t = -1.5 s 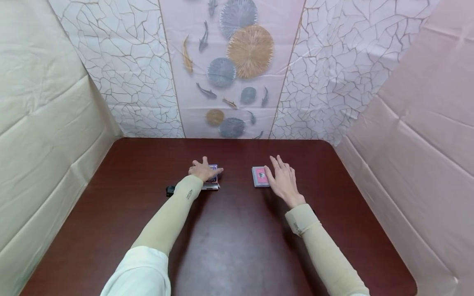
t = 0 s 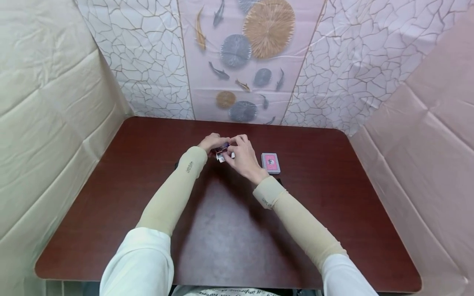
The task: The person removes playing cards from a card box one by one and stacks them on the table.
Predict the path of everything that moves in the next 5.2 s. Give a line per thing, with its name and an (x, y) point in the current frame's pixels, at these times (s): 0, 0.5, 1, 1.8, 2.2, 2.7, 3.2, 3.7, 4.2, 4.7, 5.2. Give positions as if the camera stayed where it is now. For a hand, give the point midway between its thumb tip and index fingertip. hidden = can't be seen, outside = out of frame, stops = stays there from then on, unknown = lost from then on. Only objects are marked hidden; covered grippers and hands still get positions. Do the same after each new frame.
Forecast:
purple card box: (221, 149) (224, 148) (219, 146) (212, 153) (215, 153) (214, 155) (215, 154) (219, 149) (223, 148) (220, 145) (218, 144)
pink-backed playing card: hidden hidden (224, 154) (252, 151) (269, 156) (268, 159) stops
left hand: (231, 142) (233, 143) (226, 141) (217, 146) (220, 146) (219, 146) (221, 145) (223, 142) (228, 142) (225, 140) (221, 137)
right hand: (230, 155) (228, 156) (228, 157) (257, 154) (274, 155) (273, 160) (273, 160) (254, 147) (225, 151) (223, 153) (235, 158)

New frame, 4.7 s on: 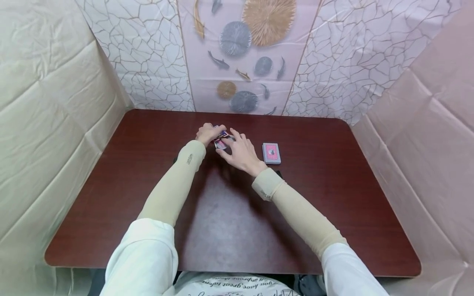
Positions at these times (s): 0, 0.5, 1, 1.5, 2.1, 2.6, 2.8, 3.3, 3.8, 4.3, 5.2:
purple card box: (221, 136) (219, 136) (216, 140) (216, 140) (215, 141) (216, 142) (217, 143) (217, 144) (222, 146) (218, 149) (217, 143)
pink-backed playing card: (221, 144) (227, 146) (257, 141) (270, 147) (268, 150) (272, 152) stops
left hand: (226, 131) (221, 129) (216, 133) (218, 134) (217, 134) (218, 135) (219, 135) (223, 137) (227, 138) (228, 140) (223, 136)
right hand: (224, 145) (236, 150) (261, 144) (275, 148) (273, 151) (267, 144) (252, 140) (227, 146) (226, 151) (225, 158) (221, 152)

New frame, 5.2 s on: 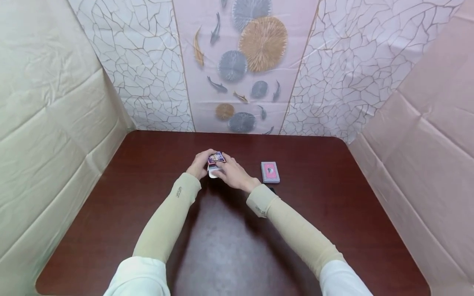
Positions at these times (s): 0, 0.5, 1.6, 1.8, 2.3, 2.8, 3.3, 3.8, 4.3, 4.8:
pink-backed playing card: hidden hidden (213, 167) (215, 167) (233, 155) (263, 156) (266, 162) (267, 165) stops
left hand: (221, 154) (223, 153) (211, 153) (209, 153) (203, 154) (206, 152) (207, 152) (207, 152) (211, 151) (214, 151)
right hand: (219, 170) (219, 168) (219, 170) (222, 171) (238, 159) (266, 159) (270, 167) (272, 169) (271, 169) (257, 159)

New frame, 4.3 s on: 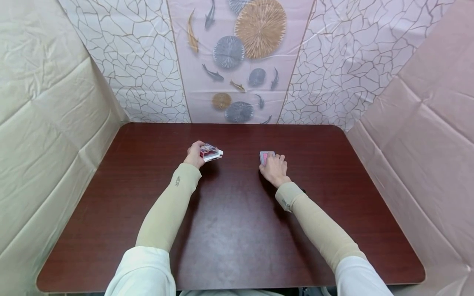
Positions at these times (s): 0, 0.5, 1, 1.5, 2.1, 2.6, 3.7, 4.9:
purple card box: (210, 152) (213, 151) (217, 147) (220, 147) (219, 148) (214, 149) (215, 154) (216, 154)
pink-backed playing card: hidden hidden hidden hidden hidden (219, 159) (265, 151) (265, 157)
left hand: (209, 144) (212, 143) (219, 141) (223, 141) (220, 143) (213, 145) stops
right hand: (270, 160) (256, 151) (222, 154) (220, 153) (220, 155) (219, 160) (268, 152) (269, 159)

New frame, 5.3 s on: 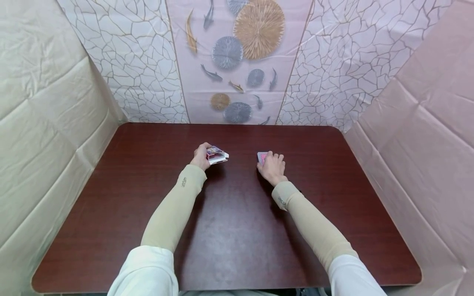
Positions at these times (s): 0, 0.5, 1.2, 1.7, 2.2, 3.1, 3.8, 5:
pink-backed playing card: hidden hidden hidden hidden (219, 162) (240, 160) (264, 156) (266, 162)
left hand: (216, 147) (215, 146) (221, 143) (225, 142) (217, 145) (207, 146) (211, 145) (212, 144)
right hand: (268, 160) (261, 154) (228, 154) (228, 158) (225, 160) (247, 161) (270, 157) (265, 153)

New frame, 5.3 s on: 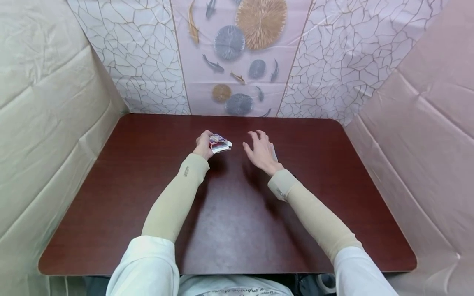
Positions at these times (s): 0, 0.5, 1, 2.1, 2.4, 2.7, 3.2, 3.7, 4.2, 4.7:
purple card box: (218, 143) (220, 140) (222, 140) (213, 141) (212, 142) stops
pink-backed playing card: hidden hidden hidden (219, 150) (220, 151) (230, 153) (260, 143) (266, 148) stops
left hand: (216, 135) (221, 134) (223, 133) (211, 136) (208, 136) stops
right hand: (251, 138) (225, 147) (225, 150) (223, 153) (227, 156) (236, 156) (265, 147) (271, 150) stops

